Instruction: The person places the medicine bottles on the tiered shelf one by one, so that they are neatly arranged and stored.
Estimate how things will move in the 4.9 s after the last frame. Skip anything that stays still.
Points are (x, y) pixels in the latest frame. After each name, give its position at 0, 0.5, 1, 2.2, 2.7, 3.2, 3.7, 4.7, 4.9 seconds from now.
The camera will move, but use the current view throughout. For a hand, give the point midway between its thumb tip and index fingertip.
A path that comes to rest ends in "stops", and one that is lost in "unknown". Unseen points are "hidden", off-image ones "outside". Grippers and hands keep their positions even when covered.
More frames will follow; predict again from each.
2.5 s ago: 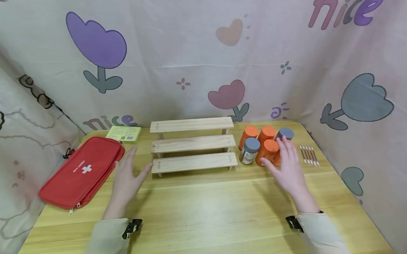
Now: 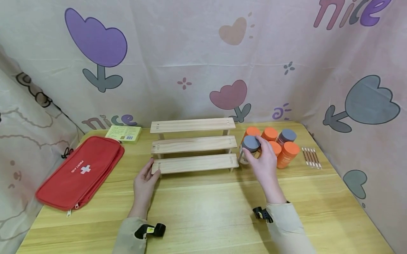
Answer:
gray-lidded medicine bottle: (249, 150) (227, 139) (199, 132) (161, 115) stops
right hand: (247, 143) (223, 131) (193, 123) (151, 104) (152, 105) (161, 106) (192, 124) (259, 144) (266, 144)

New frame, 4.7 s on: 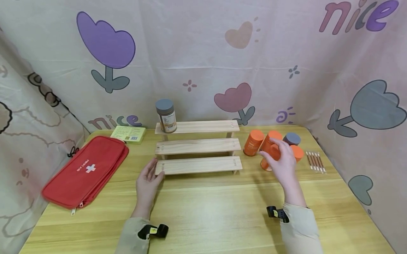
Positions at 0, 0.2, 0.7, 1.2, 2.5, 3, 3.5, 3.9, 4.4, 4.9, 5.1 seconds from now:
orange medicine bottle: (270, 158) (272, 158) (272, 158) (270, 158) (262, 150) (244, 135) (213, 123) (200, 117) (195, 115) stops
right hand: (263, 146) (270, 147) (273, 149) (270, 150) (261, 143) (241, 126) (208, 112) (194, 106) (189, 103) stops

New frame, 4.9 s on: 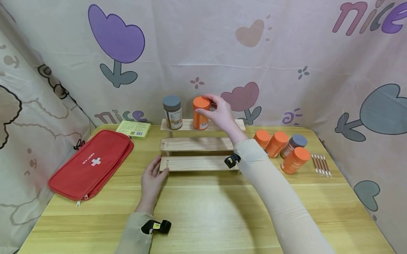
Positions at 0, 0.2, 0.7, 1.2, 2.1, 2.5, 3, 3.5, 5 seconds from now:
orange medicine bottle: (296, 160) (296, 160) (296, 160) (296, 160) (297, 160) (298, 161) (296, 160) (295, 156) (236, 114)
right hand: (195, 102) (195, 102) (207, 104) (239, 124) (293, 147) (300, 150) (298, 151) (295, 146) (231, 103)

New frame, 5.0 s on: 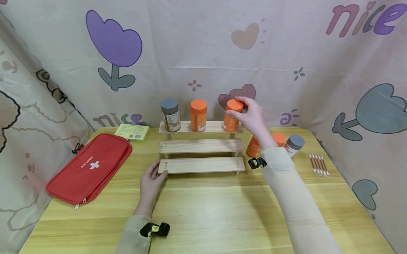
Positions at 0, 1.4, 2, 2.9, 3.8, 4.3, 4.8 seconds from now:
orange medicine bottle: (253, 147) (253, 147) (256, 145) (255, 144) (254, 142) (222, 142) (190, 143)
right hand: (228, 104) (251, 124) (253, 132) (253, 136) (250, 133) (216, 134) (181, 134)

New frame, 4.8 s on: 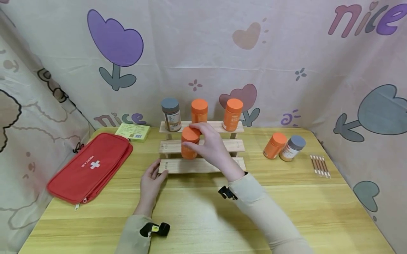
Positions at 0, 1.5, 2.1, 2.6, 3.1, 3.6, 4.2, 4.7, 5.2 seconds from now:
orange medicine bottle: (190, 143) (170, 137) stops
orange medicine bottle: (275, 145) (275, 145) (275, 145) (275, 145) (277, 144) (276, 145) (269, 146) (268, 145) (263, 139)
right hand: (182, 134) (168, 132) (210, 138) (247, 139) (275, 137) (275, 139) (271, 140) (270, 137) (265, 132)

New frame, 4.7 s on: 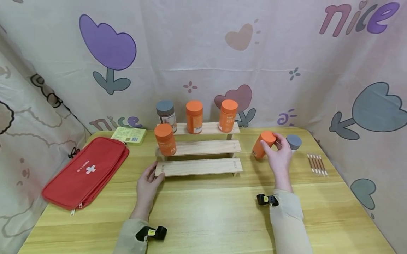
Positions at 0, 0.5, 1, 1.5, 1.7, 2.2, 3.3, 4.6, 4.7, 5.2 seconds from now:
orange medicine bottle: (263, 145) (257, 139) (215, 140) (201, 138) stops
gray-lidded medicine bottle: (293, 143) (293, 143) (293, 143) (293, 143) (293, 143) (293, 143) (293, 143) (287, 145) (286, 145) (272, 142)
right hand: (266, 137) (260, 132) (213, 132) (196, 130) (196, 130) (199, 131) (265, 136) (292, 141) (291, 141) (277, 137)

